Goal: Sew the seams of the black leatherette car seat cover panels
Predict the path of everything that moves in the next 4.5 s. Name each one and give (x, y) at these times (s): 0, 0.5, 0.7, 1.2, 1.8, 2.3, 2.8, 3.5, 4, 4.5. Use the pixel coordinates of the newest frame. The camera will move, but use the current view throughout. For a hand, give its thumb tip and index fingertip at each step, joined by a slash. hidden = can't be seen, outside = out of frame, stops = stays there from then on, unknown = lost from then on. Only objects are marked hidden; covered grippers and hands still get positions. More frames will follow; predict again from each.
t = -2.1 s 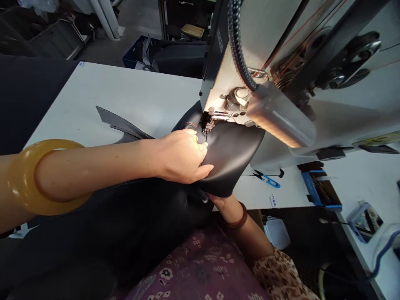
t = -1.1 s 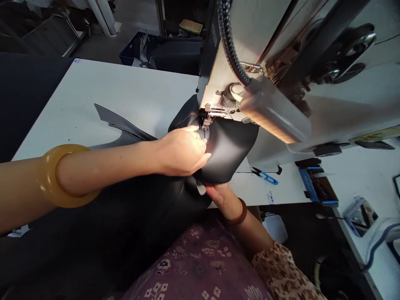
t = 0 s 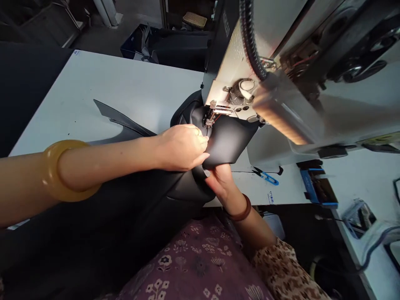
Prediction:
black leatherette seat cover: (150, 204) (146, 201) (146, 201) (144, 196) (143, 201) (140, 191) (137, 189) (137, 184) (135, 182) (140, 188)
left hand: (206, 154)/(202, 146) (201, 145)/(202, 145) (203, 151)/(203, 147) (201, 143)/(200, 141) (207, 170)/(196, 156) (207, 160)/(199, 145) (203, 166)/(195, 146) (200, 161)/(197, 144) (199, 162)/(196, 144) (201, 165)/(198, 144)
right hand: (215, 136)/(205, 134) (216, 129)/(206, 129) (216, 134)/(206, 131) (208, 145)/(211, 141) (207, 145)/(203, 145) (209, 138)/(208, 137) (214, 141)/(210, 138) (218, 135)/(212, 133) stops

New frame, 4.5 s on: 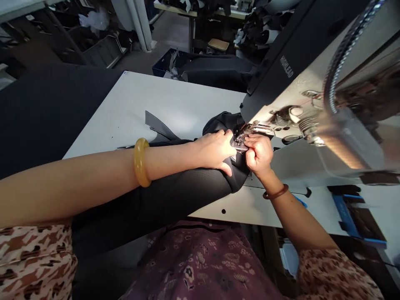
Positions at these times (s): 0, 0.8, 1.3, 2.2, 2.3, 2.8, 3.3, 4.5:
black leatherette seat cover: (172, 190) (173, 185) (175, 185) (180, 157) (185, 146) (224, 142) (224, 136) (224, 141)
left hand: (231, 174)/(227, 155) (228, 170)/(225, 153) (229, 169)/(228, 152) (164, 170)/(199, 172) (171, 140)/(198, 141) (220, 108)/(227, 103) (226, 159)/(220, 157) (229, 143)/(227, 148)
right hand: (250, 148)/(242, 147) (247, 145)/(239, 144) (248, 144)/(240, 144) (253, 143)/(244, 141) (255, 145)/(247, 144) (223, 162)/(220, 156) (235, 163)/(244, 167) (250, 167)/(245, 161)

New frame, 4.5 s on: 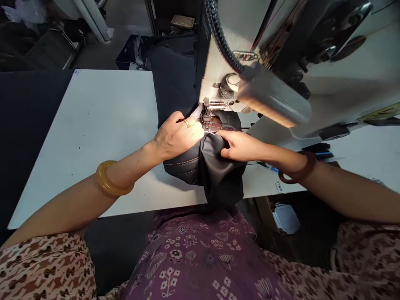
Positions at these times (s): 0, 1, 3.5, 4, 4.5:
left hand: (193, 130)/(197, 135) (197, 146)/(204, 135) (196, 141)/(205, 130) stops
right hand: (221, 149)/(217, 144) (209, 140)/(213, 138) (212, 121)/(212, 122) unknown

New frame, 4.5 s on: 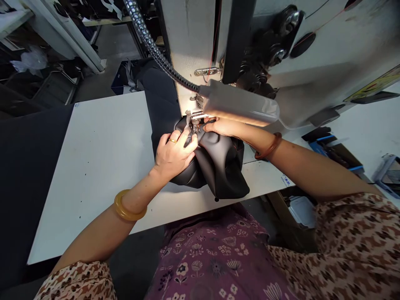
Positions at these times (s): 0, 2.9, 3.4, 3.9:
black leatherette seat cover: (189, 137) (181, 140) (188, 139) (183, 141)
left hand: (192, 150)/(197, 138) (219, 142)/(223, 135) (205, 181)/(209, 173) unknown

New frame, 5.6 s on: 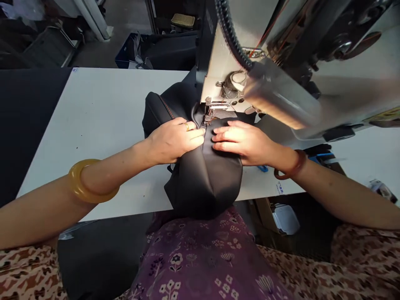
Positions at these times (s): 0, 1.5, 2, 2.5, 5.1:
black leatherette seat cover: (194, 146) (193, 138) (195, 138) (197, 136) (207, 136)
left hand: (187, 146)/(197, 142) (184, 152)/(206, 145) (191, 144)/(201, 142) (187, 165)/(207, 161) (162, 112)/(173, 101)
right hand: (222, 153)/(216, 151) (228, 134)/(216, 138) (224, 128)/(221, 132) (227, 156)/(227, 159) unknown

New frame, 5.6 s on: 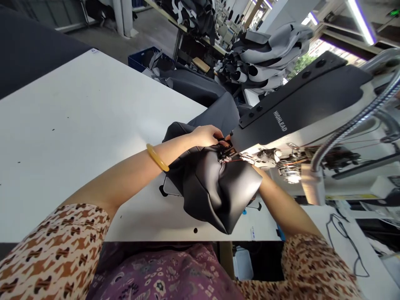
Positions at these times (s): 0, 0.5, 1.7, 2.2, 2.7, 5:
black leatherette seat cover: (209, 169) (211, 167) (212, 171) (212, 171) (226, 181) (219, 170)
left hand: (217, 144)/(223, 142) (222, 139)/(223, 139) (222, 135)/(223, 135) (222, 132)/(222, 134) (281, 294)/outside (202, 170)/(212, 173)

